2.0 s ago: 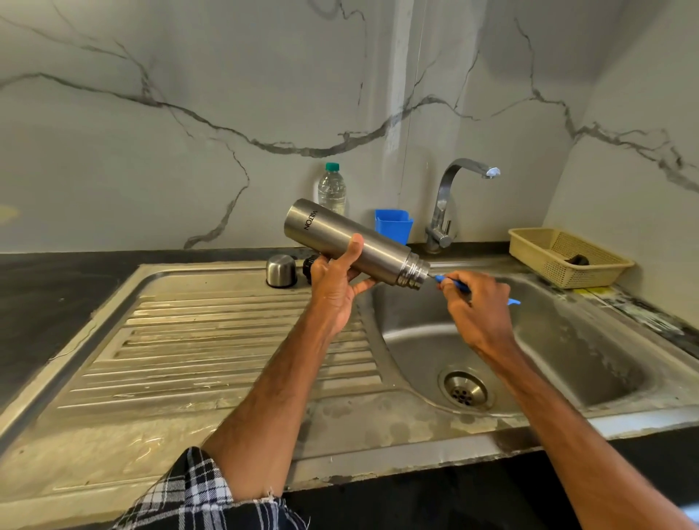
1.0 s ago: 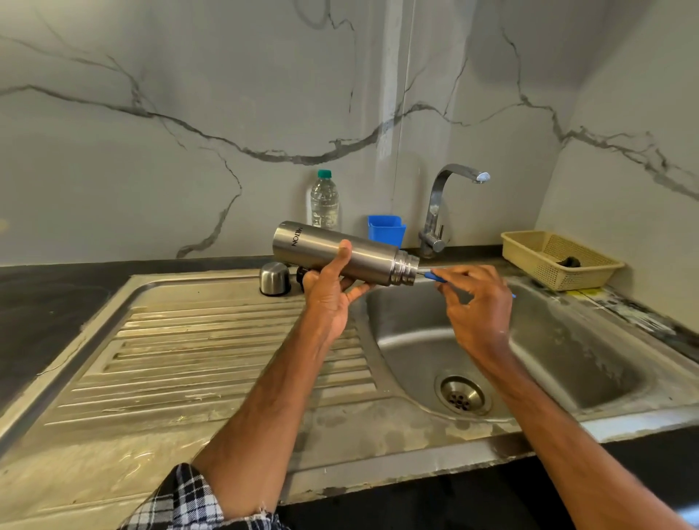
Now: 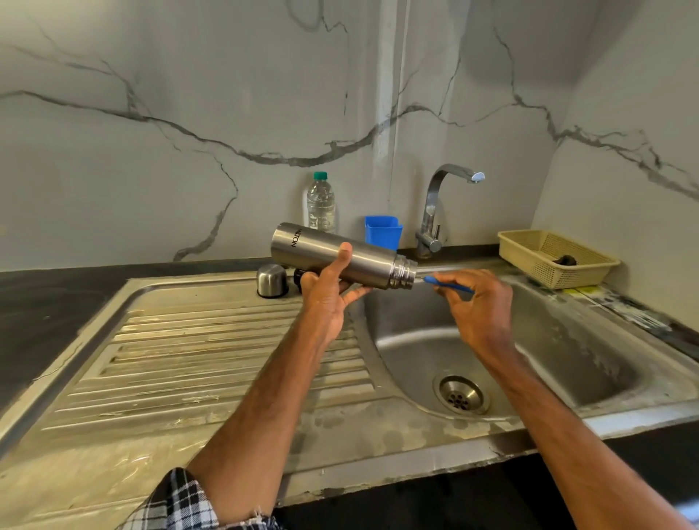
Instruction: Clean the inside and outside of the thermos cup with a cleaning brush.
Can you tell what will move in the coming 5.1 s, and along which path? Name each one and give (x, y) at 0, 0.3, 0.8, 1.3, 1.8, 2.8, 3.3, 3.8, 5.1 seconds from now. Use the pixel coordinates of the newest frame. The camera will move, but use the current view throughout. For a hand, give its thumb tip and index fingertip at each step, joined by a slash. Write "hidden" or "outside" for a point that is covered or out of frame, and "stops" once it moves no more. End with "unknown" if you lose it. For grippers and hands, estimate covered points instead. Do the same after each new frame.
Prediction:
stainless steel thermos: (342, 256) (340, 259) (325, 252) (345, 257) (347, 251) (314, 248) (312, 247) (304, 251) (317, 245)
blue and white bottle brush: (426, 280) (422, 280) (412, 273) (426, 286) (429, 286) (400, 273) (378, 288) stops
left hand: (353, 253)/(339, 258) (351, 255)/(336, 259) (337, 250)/(329, 251) (357, 257)/(345, 259) (362, 254)/(348, 251) (322, 246)/(312, 249) (317, 243)/(311, 249) (310, 244)/(303, 252) (319, 242)/(317, 247)
right hand: (438, 293)/(437, 273) (433, 292)/(432, 271) (453, 281)/(446, 290) (438, 282)/(427, 291) (429, 292)/(425, 290) (439, 288)/(439, 269) (406, 303)/(396, 314) (398, 317)/(402, 304) (394, 299)/(390, 319)

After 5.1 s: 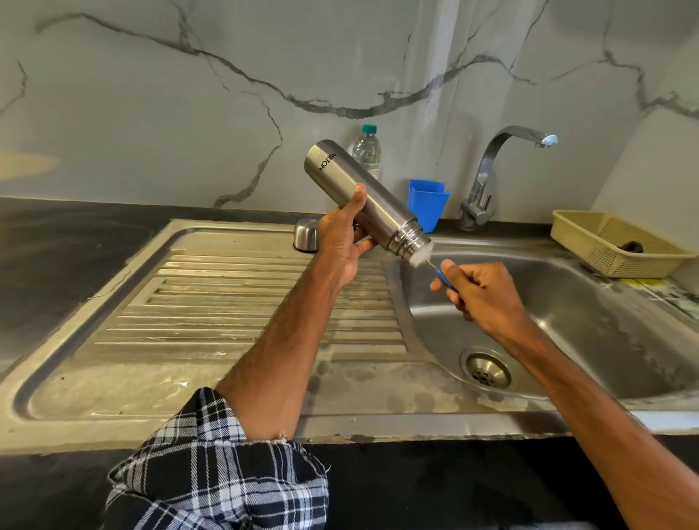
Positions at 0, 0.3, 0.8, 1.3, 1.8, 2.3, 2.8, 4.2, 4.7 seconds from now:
stainless steel thermos: (365, 200) (361, 200) (366, 200) (363, 198) (363, 197) (363, 195) (364, 195) (382, 207) (382, 212)
blue and white bottle brush: (422, 255) (418, 254) (420, 257) (422, 253) (424, 250) (422, 253) (425, 253) (469, 241) (476, 241)
left hand: (368, 196)/(364, 203) (365, 196)/(359, 203) (369, 197)/(365, 203) (367, 196)/(363, 203) (367, 196)/(363, 202) (368, 195)/(365, 202) (369, 195)/(365, 201) (389, 203)/(374, 207) (394, 206)/(374, 214)
right hand: (441, 264)/(433, 285) (429, 279)/(438, 270) (442, 265)/(433, 291) (438, 272)/(439, 273) (432, 276)/(443, 267) (431, 272)/(441, 267) (433, 270)/(441, 270) (476, 252)/(482, 233) (505, 254)/(510, 247)

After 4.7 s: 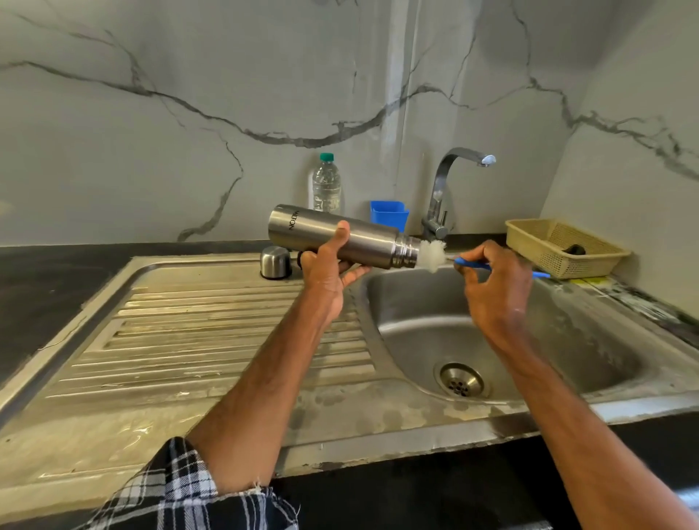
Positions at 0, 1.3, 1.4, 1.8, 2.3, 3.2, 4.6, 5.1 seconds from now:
stainless steel thermos: (342, 236) (348, 239) (352, 239) (334, 231) (350, 238) (360, 236) (285, 207) (273, 155)
blue and white bottle brush: (433, 256) (431, 264) (432, 266) (427, 249) (437, 258) (446, 254) (375, 259) (386, 238)
left hand: (352, 229)/(336, 238) (356, 235)/(341, 241) (358, 234)/(343, 238) (344, 225)/(330, 232) (356, 230)/(346, 236) (366, 230)/(352, 238) (303, 205)/(286, 213) (292, 149)/(271, 162)
right hand: (460, 266)/(463, 259) (443, 271)/(444, 263) (434, 270)/(435, 272) (462, 257)/(464, 257) (441, 262)/(442, 254) (447, 262)/(452, 246) (401, 277)/(401, 273) (424, 269)/(426, 267)

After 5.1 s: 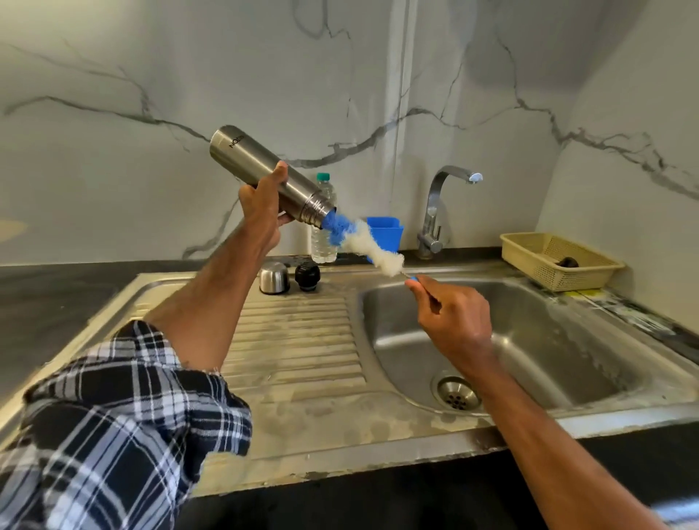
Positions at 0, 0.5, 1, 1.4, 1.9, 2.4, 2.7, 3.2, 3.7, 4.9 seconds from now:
stainless steel thermos: (271, 175) (272, 163) (349, 259) (349, 264) (362, 266) (339, 265) (325, 268) (307, 265) (302, 248) (310, 268)
blue and white bottle brush: (377, 254) (405, 253) (404, 257) (419, 244) (412, 248) (387, 263) (375, 277) (373, 286) (360, 308) (374, 288)
left hand: (288, 170)/(269, 181) (290, 154)/(277, 166) (355, 255)/(354, 265) (341, 249)/(366, 264) (355, 261)/(360, 270) (328, 255)/(339, 268) (311, 251)/(323, 260) (294, 248)/(310, 257) (287, 249)/(293, 258) (300, 252)/(310, 261)
right hand: (413, 283)/(416, 281) (440, 282)/(445, 301) (437, 285)/(446, 314) (436, 282)/(432, 290) (427, 286)/(419, 292) (408, 287)/(402, 311) (401, 290)/(407, 322) (398, 302)/(412, 334) (389, 315)/(399, 342) (400, 300)/(412, 332)

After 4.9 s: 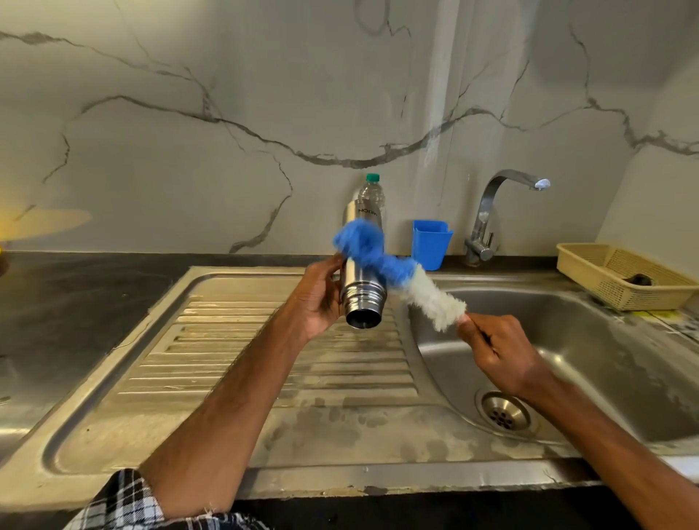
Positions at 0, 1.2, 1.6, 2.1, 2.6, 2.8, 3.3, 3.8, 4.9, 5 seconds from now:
stainless steel thermos: (363, 273) (397, 289) (396, 286) (404, 292) (401, 293) (396, 291) (386, 281) (360, 272) (369, 281) (373, 283)
blue and white bottle brush: (430, 298) (445, 290) (463, 278) (474, 273) (474, 277) (453, 286) (456, 289) (438, 302) (441, 308) (442, 308)
left hand: (354, 257)/(362, 266) (390, 274)/(394, 283) (393, 273)/(396, 283) (404, 282)/(408, 287) (397, 281)/(406, 290) (402, 272)/(413, 288) (386, 270)/(383, 274) (352, 261)/(357, 266) (369, 270)/(368, 269) (373, 275)/(375, 270)
right hand: (459, 313)/(471, 348) (470, 314)/(478, 342) (478, 307)/(485, 335) (489, 302)/(494, 331) (489, 303)/(498, 333) (476, 313)/(484, 341) (476, 315)/(490, 346) (460, 322)/(473, 353) (462, 324)/(485, 358) (462, 322)/(484, 358)

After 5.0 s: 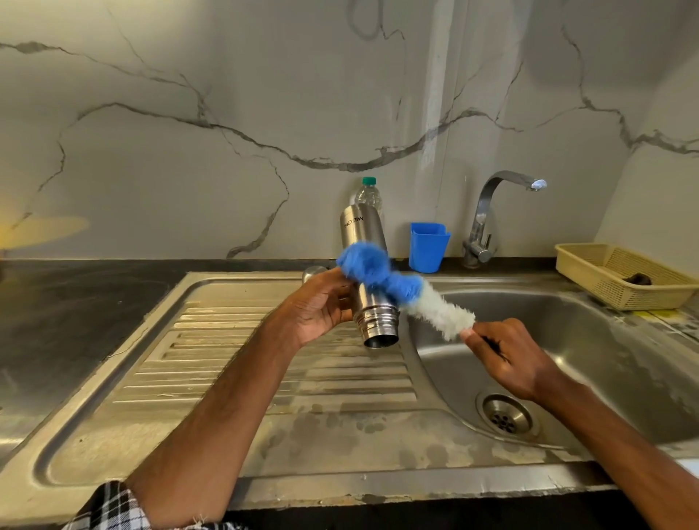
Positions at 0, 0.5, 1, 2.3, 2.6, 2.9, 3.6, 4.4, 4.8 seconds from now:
stainless steel thermos: (369, 286) (387, 290) (399, 301) (401, 309) (398, 307) (394, 306) (393, 304) (376, 292) (356, 271)
blue and white bottle brush: (439, 310) (447, 299) (455, 294) (468, 284) (460, 288) (456, 293) (458, 290) (439, 313) (435, 304)
left hand: (368, 278)/(371, 273) (381, 283)/(385, 268) (393, 297)/(394, 268) (404, 293)/(404, 303) (396, 285)/(398, 295) (390, 283)/(393, 291) (387, 280)/(392, 289) (367, 271)/(371, 273) (342, 253)/(352, 262)
right hand: (460, 324)/(483, 360) (464, 320)/(487, 353) (474, 318)/(491, 349) (481, 310)/(492, 342) (474, 316)/(492, 349) (472, 319)/(487, 350) (474, 316)/(490, 348) (458, 330)/(481, 363) (455, 329)/(475, 361)

